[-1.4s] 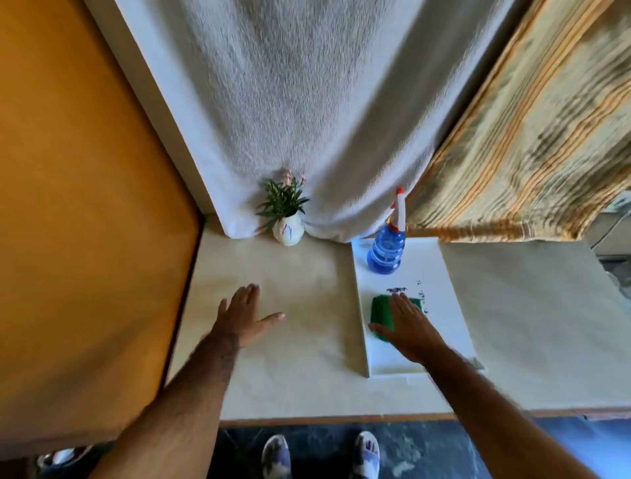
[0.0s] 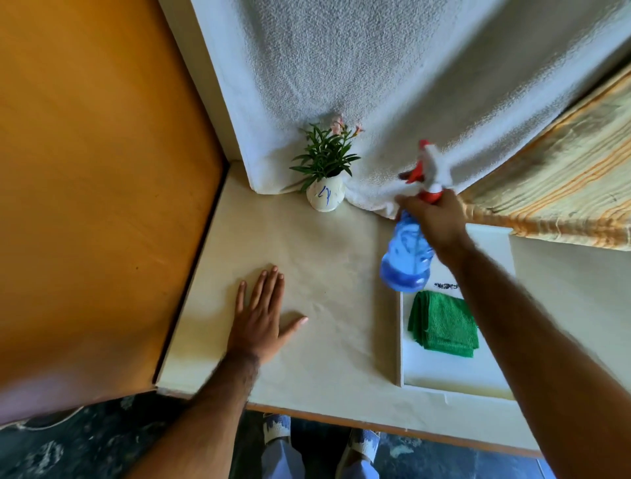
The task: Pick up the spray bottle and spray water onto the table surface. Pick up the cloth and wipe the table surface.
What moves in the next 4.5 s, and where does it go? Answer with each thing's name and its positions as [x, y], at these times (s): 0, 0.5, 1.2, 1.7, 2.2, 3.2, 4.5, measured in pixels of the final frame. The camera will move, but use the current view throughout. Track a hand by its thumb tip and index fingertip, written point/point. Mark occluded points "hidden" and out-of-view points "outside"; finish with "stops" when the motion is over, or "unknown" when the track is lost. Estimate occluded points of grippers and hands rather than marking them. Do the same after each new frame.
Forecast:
blue spray bottle: [412, 237] [351, 268] [364, 266] [453, 221] [451, 231] [456, 229] [456, 229]
folded green cloth: [445, 322] [445, 322] [445, 322] [445, 322] [445, 322] [381, 283] [306, 204]
right hand: [398, 200]/[402, 187] [321, 227]/[332, 229] [348, 220]/[348, 215] [459, 192]/[465, 184] [438, 214]/[462, 202] [395, 297]/[381, 268] [319, 215]/[301, 210]

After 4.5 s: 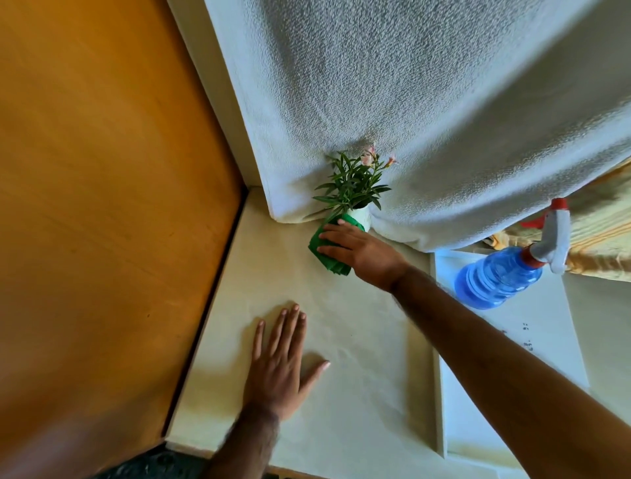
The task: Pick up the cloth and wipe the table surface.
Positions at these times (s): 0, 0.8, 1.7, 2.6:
folded green cloth: [334, 244] [346, 246] [334, 251] [385, 296]
right hand: [345, 250]/[325, 244] [358, 252]/[342, 244] [346, 258]/[327, 253] [410, 314]/[380, 287]

